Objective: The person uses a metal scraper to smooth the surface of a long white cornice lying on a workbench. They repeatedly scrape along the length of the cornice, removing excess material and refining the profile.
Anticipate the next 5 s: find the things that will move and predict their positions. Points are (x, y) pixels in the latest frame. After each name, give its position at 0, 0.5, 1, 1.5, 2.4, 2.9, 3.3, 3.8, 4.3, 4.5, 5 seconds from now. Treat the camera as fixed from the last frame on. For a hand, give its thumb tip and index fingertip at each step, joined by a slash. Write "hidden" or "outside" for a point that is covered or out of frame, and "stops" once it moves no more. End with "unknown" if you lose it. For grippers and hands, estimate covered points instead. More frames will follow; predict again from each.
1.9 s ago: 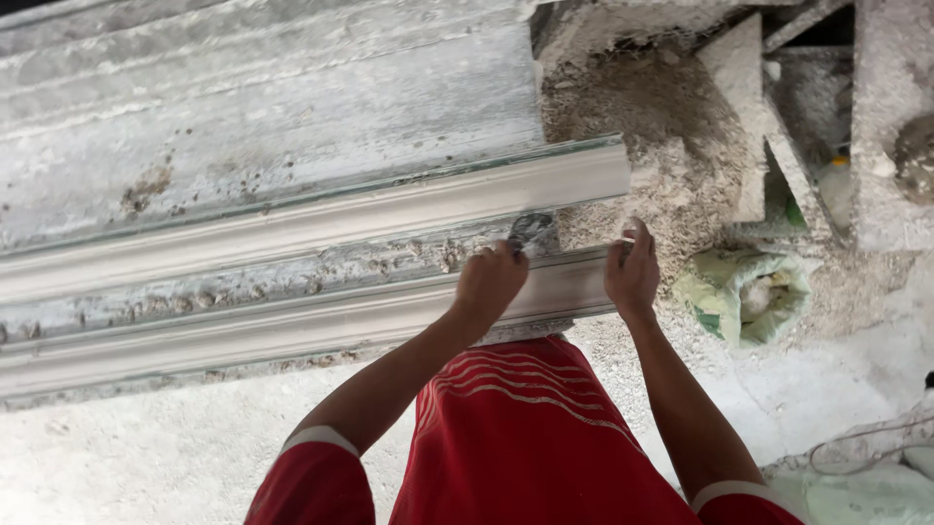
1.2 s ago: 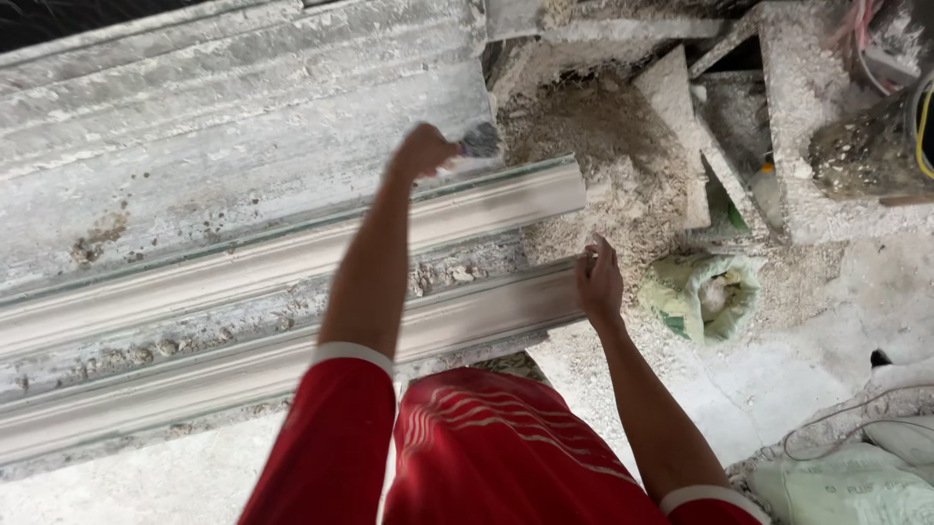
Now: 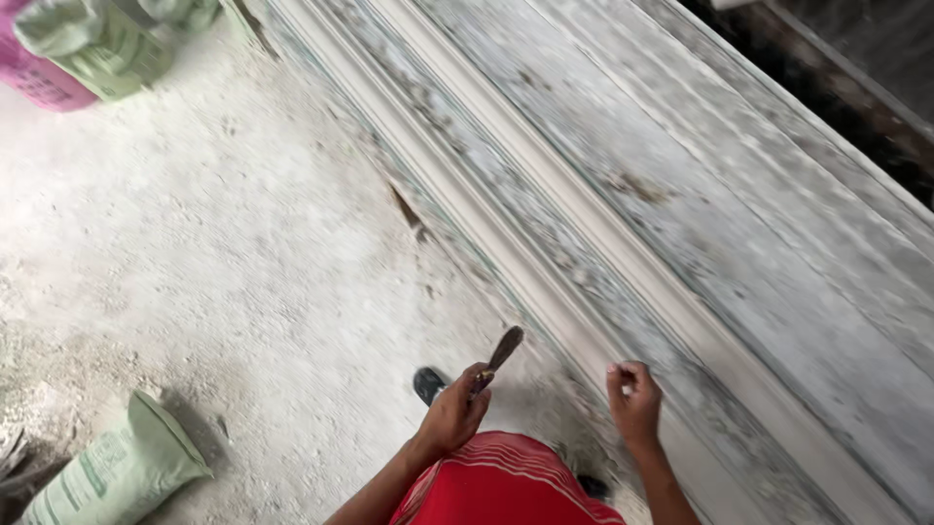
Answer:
metal scraper with purple handle: (493, 362) (345, 254) (313, 91) (357, 22) (339, 9) (332, 0) (328, 3) (351, 22) outside (370, 37) outside
left hand: (485, 391)/(483, 362) (351, 263)/(361, 275) (315, 91)/(318, 115) (334, 20)/outside (329, 23)/(338, 16) (321, 13)/(331, 6) outside outside outside outside outside
right hand: (607, 364)/(611, 364) (429, 253)/(439, 261) (318, 123)/(329, 96) (356, 33)/(366, 22) (330, 9)/(346, 13) (324, 0)/(341, 3) (320, 6)/(334, 8) (346, 24)/(360, 38) outside/(340, 14) (362, 30)/(379, 50) outside

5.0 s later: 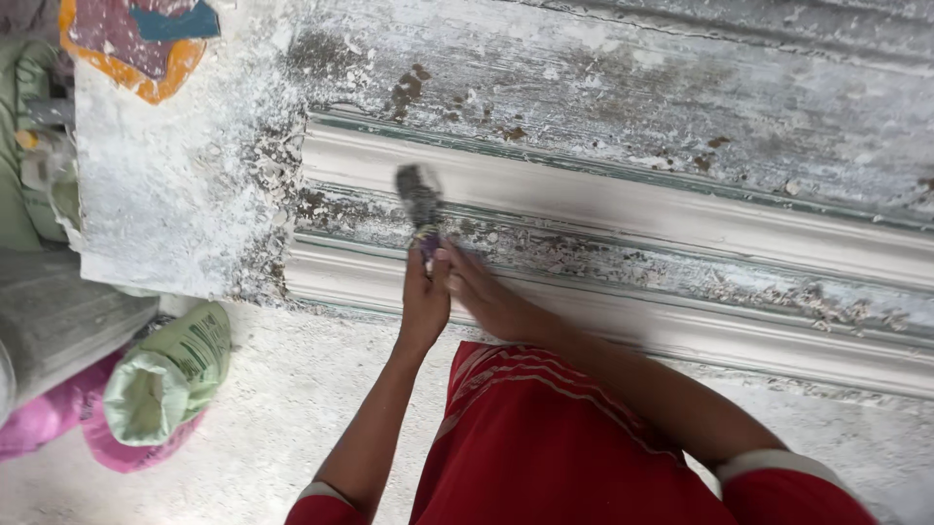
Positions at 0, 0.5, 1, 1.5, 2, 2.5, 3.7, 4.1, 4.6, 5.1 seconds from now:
metal scraper with purple handle: (423, 214) (475, 211) (531, 220) (577, 225) (629, 236) (708, 251) (604, 252) (663, 255) (820, 270) (741, 237)
left hand: (444, 252)/(444, 237) (444, 221)/(468, 211) (493, 230)/(525, 220) (553, 229)/(588, 224) (607, 241)/(635, 235) (678, 252)/(709, 249) (570, 257)/(590, 249) (624, 257)/(646, 252) (803, 273)/(810, 270) (739, 246)/(702, 235)
right hand: (456, 284)/(448, 246) (756, 303)/(772, 288) (734, 298)/(762, 284) (731, 299)/(766, 280) (730, 295)/(767, 281) (729, 295)/(764, 281) (726, 298)/(757, 285) (723, 293)/(755, 282) (724, 302)/(745, 284) (898, 312)/(928, 297)

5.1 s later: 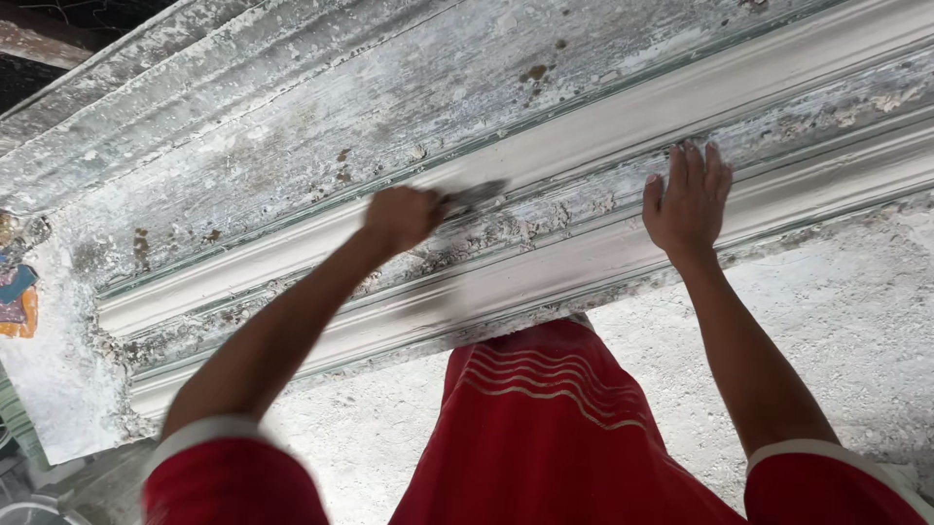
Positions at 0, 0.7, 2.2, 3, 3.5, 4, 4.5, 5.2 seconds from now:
metal scraper with purple handle: (461, 198) (617, 148) (534, 188) (708, 134) (885, 58) (628, 133) (603, 155) (742, 101)
left hand: (454, 209)/(434, 214) (590, 164)/(610, 152) (488, 210)/(520, 189) (672, 157)/(705, 130) (852, 87)/(861, 71) (627, 145)/(610, 136) (592, 177)/(602, 154) (725, 121)/(728, 97)
right hand: (658, 177)/(679, 146) (659, 174)/(683, 141) (884, 103)/(910, 70) (914, 80)/outside (888, 105)/(919, 62) outside outside outside

